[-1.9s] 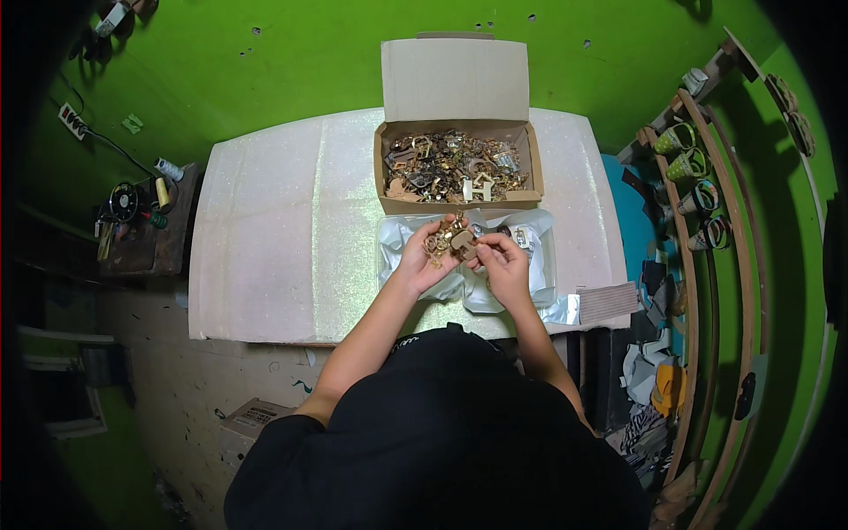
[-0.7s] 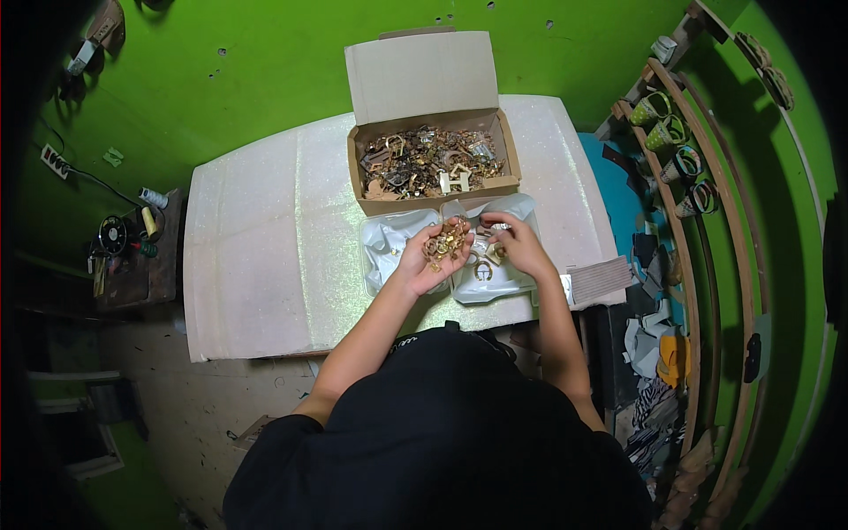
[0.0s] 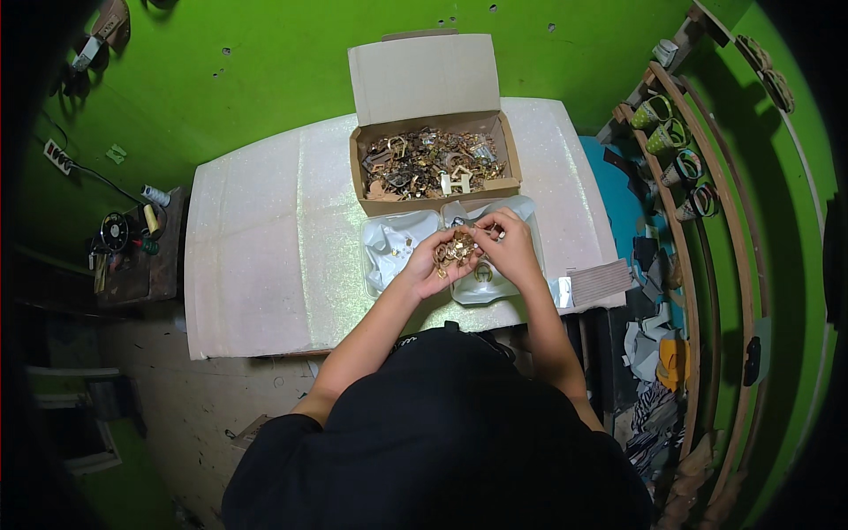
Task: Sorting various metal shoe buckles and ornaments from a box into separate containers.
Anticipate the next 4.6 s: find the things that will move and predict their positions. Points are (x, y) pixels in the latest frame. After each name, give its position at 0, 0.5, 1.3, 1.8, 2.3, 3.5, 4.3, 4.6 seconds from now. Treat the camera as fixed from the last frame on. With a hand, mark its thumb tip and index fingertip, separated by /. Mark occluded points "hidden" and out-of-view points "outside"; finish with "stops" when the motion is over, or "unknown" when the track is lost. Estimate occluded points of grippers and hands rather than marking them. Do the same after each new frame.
handful of gold buckles and ornaments: (453, 250) (437, 239) (440, 247) (400, 247) (384, 249) (383, 250) (374, 252) (373, 252)
small shiny metal ornament: (473, 231) (522, 221) (481, 234) (431, 228) (410, 233) (415, 231) (415, 234) hidden
left hand: (450, 231)/(467, 231) (431, 220)/(446, 216) (436, 228)/(453, 225) (391, 230)/(406, 223) (374, 234)/(388, 226) (373, 234)/(385, 227) (365, 237)/(376, 228) (362, 237)/(374, 228)
right hand: (473, 231)/(481, 228) (520, 220)/(523, 215) (483, 235)/(478, 231) (434, 234)/(433, 225) (416, 234)/(413, 225) (420, 229)/(423, 223) (418, 239)/(422, 228) (415, 248)/(416, 230)

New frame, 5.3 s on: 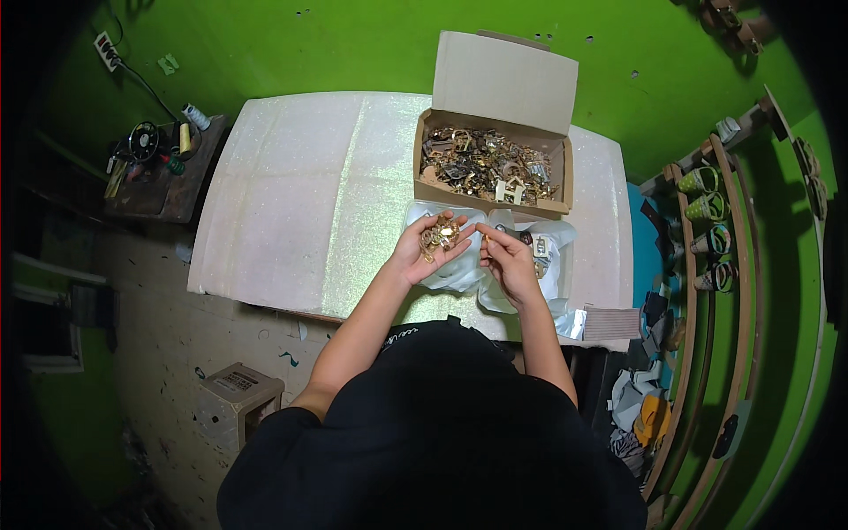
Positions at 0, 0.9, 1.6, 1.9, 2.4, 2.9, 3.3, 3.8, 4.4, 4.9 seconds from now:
small gold clasp: (484, 238) (520, 265) hidden hidden hidden hidden hidden hidden hidden hidden
gold link ornament: hidden hidden (477, 220) (490, 227) (532, 261) (528, 257) hidden hidden hidden hidden
right hand: (491, 240)/(480, 227) (522, 269)/(524, 264) (455, 250)/(458, 238) (500, 227)/(496, 225) (541, 250)/(534, 245) (532, 264)/(538, 248) (494, 244)/(493, 229) (475, 246)/(480, 235) (484, 230)/(482, 236) (486, 242)/(487, 246)

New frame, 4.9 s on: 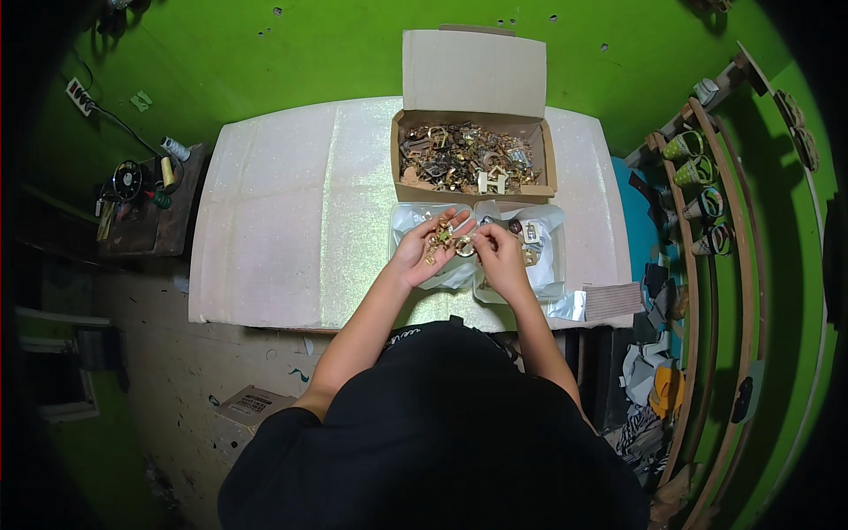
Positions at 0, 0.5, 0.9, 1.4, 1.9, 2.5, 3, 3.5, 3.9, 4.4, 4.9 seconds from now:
gold ring buckle: (465, 246) (506, 256) hidden hidden hidden hidden hidden hidden hidden hidden hidden
shiny gold buckle: hidden hidden (437, 225) (452, 229) (506, 238) (491, 252) hidden hidden hidden hidden hidden
curved gold buckle: hidden hidden hidden hidden hidden hidden hidden hidden (455, 232) (475, 231) (502, 245)
left hand: (437, 216)/(455, 210) (422, 211)/(448, 208) (425, 211)/(455, 211) (427, 212)/(458, 209) (429, 212)/(458, 212) (432, 212)/(457, 208) (435, 212)/(467, 215) (446, 217)/(471, 215) (449, 219)/(469, 213) (440, 217)/(465, 211) unknown
right hand: (474, 236)/(475, 239) (514, 251)/(511, 246) (479, 240)/(479, 224) (461, 230)/(461, 226) (517, 220)/(510, 219) (511, 239)/(519, 221) (465, 230)/(460, 219) (468, 230)/(469, 226) (468, 228)/(470, 224) (484, 223)/(480, 217) (510, 229)/(504, 225)

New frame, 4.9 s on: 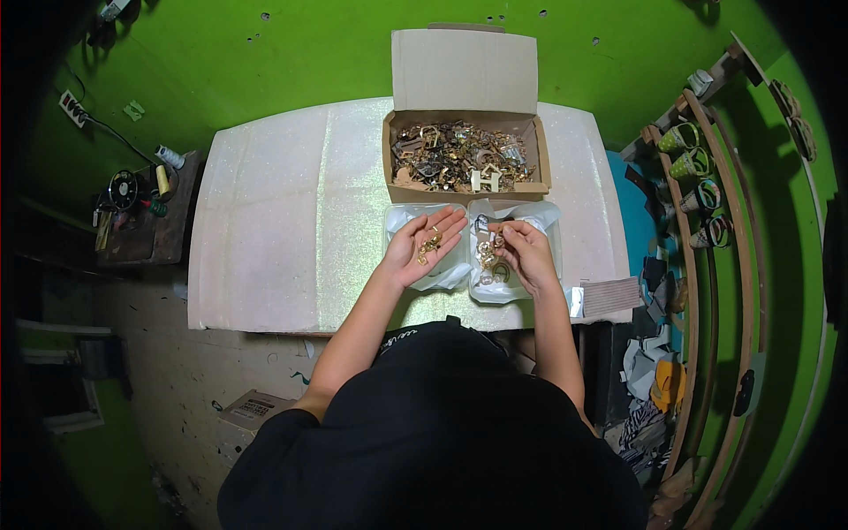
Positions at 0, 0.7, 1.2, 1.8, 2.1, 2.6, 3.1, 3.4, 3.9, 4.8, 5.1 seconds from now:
tiny gold stud: hidden hidden hidden hidden hidden (467, 212) (471, 212) (476, 215) (447, 241) hidden hidden
right hand: (504, 228)/(498, 224) (507, 253)/(506, 246) (464, 237)/(465, 229) (456, 233)/(462, 228) (454, 228)/(461, 221) (467, 216)/(474, 214) (478, 214)/(481, 210) (478, 216)/(476, 209) (451, 239)/(444, 235) (447, 232)/(441, 220) (448, 231)/(439, 218)

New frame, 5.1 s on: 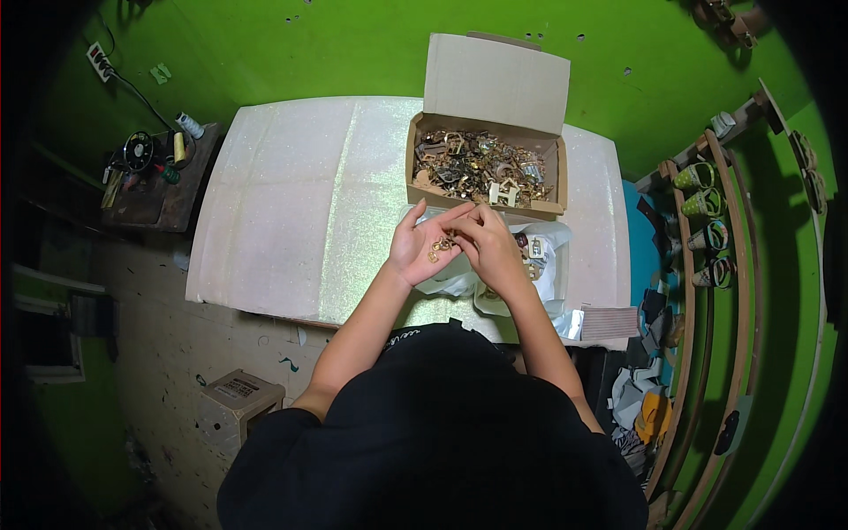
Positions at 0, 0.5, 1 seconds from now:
handful of gold buckles and ornaments: (441, 245) (441, 245) (401, 236)
tiny gold stud: hidden (461, 230) (449, 252)
left hand: (428, 200)/(473, 207) (427, 202)/(472, 209) (382, 199)/(423, 194)
right hand: (462, 239)/(456, 225) (467, 228)/(471, 224) (453, 244)/(454, 244)

